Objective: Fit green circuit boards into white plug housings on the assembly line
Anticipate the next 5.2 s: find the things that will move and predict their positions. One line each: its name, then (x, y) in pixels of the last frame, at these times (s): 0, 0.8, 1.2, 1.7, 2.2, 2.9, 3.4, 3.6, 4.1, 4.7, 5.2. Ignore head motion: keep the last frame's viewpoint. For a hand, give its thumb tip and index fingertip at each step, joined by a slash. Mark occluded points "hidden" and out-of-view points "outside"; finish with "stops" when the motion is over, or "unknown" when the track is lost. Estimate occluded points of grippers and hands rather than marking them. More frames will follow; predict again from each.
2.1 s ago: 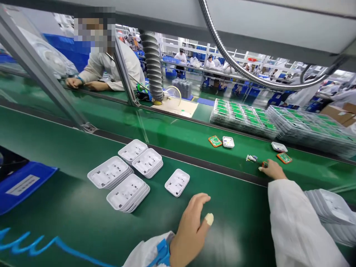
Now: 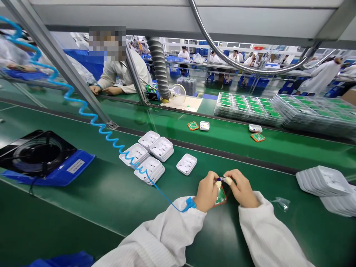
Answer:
green circuit board with orange rim: (220, 195) (218, 200) (210, 198) (212, 202) (218, 201) (226, 184) (225, 184) (224, 184) (223, 185) (219, 195) (214, 206)
white plug housing: (186, 163) (186, 163) (191, 160) (192, 164) (210, 182) (207, 183) (207, 184) (206, 184) (206, 183) (206, 184) (205, 181)
left hand: (217, 184)/(219, 181) (215, 186)/(218, 186) (191, 160)/(193, 156) (185, 160)/(188, 157) (205, 181)/(210, 168) (205, 174)/(208, 174) (205, 174)/(209, 173) (205, 174)/(209, 172) (205, 178)/(208, 173) (205, 178)/(211, 170) (205, 176)/(213, 171)
right hand: (228, 177)/(225, 177) (224, 185)/(220, 187) (226, 175)/(228, 176) (212, 178)/(211, 177) (220, 179)/(213, 175) (210, 184)/(208, 185) (213, 182)/(210, 183) (212, 182)/(210, 184) (210, 183)/(209, 187) (215, 186)/(216, 186) (212, 187)/(211, 181)

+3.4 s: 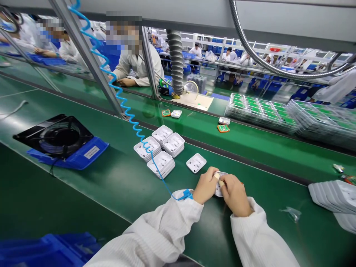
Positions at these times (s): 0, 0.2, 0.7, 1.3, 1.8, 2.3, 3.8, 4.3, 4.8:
green circuit board with orange rim: (241, 187) (240, 187) (240, 187) (237, 197) (234, 207) (235, 197) (216, 132) stops
white plug housing: (221, 184) (221, 184) (220, 183) (223, 184) (223, 181) (223, 177) (227, 135) stops
green circuit board with orange rim: (349, 180) (349, 180) (349, 180) (349, 180) (349, 180) (349, 180) (254, 164) (232, 203) (231, 206)
left hand: (217, 174)/(220, 173) (217, 174)/(220, 173) (216, 178)/(219, 173) (217, 178)/(222, 171) (216, 176)/(224, 172) (215, 173)/(218, 164) (226, 187)/(232, 183) (219, 180)/(222, 178) (230, 183)/(228, 180)
right hand: (223, 183)/(220, 184) (223, 182)/(220, 184) (221, 183)/(218, 188) (224, 187)/(226, 187) (222, 187)/(221, 181) (225, 175)/(225, 174) (253, 168)/(256, 168) (245, 181)/(240, 178) (247, 185)/(245, 183)

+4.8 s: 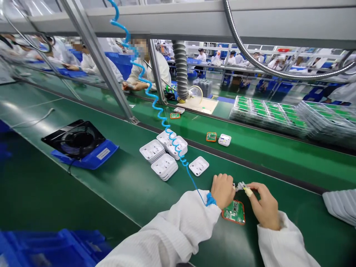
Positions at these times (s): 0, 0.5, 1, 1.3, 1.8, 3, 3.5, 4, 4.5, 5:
green circuit board with orange rim: (234, 211) (235, 206) (234, 208) (232, 209) (223, 207) (236, 210) (239, 205) (243, 200) (247, 194) (242, 205)
white plug housing: (199, 166) (199, 166) (199, 166) (199, 166) (196, 164) (226, 191) (228, 190) (227, 190) (225, 190) (224, 188)
left hand: (233, 187)/(231, 184) (232, 191)/(237, 186) (233, 193)/(237, 194) (231, 194)/(236, 195) (213, 167)/(214, 162) (223, 182)/(226, 180) (224, 179)/(227, 180) (223, 179)/(226, 180) (222, 182)/(224, 179) (221, 178)/(226, 176)
right hand: (250, 190)/(249, 187) (249, 193)/(244, 192) (247, 194)/(242, 194) (244, 194)/(239, 196) (245, 186)/(246, 186) (237, 187)/(234, 184) (229, 191)/(226, 192) (230, 189)/(227, 191) (227, 190)/(225, 192) (226, 191)/(230, 189)

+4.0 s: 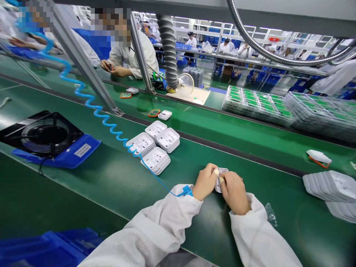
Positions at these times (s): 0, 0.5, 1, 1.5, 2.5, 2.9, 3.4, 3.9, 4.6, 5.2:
green circuit board with orange rim: (236, 190) (241, 184) (239, 194) (237, 209) (117, 112) stops
white plug housing: (221, 180) (219, 181) (221, 179) (225, 183) (127, 107) stops
left hand: (216, 170)/(219, 171) (215, 173)/(217, 170) (214, 170)/(219, 167) (216, 171)/(221, 170) (215, 168)/(217, 169) (214, 169)/(216, 168) (163, 176)/(151, 161) (155, 180)/(156, 180) (159, 170)/(159, 171) (120, 157)/(114, 151)
right hand: (224, 179)/(221, 181) (221, 180)/(218, 182) (219, 181)/(223, 179) (218, 184)/(218, 178) (211, 176)/(207, 172) (211, 176)/(207, 173) (211, 177)/(207, 172) (184, 162)/(183, 155) (172, 152)/(175, 142) (175, 151)/(178, 142)

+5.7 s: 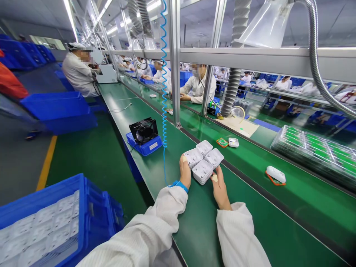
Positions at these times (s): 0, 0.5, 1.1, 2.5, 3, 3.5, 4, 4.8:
right hand: (214, 176)/(219, 165) (213, 177)/(217, 167) (222, 192)/(223, 182) unknown

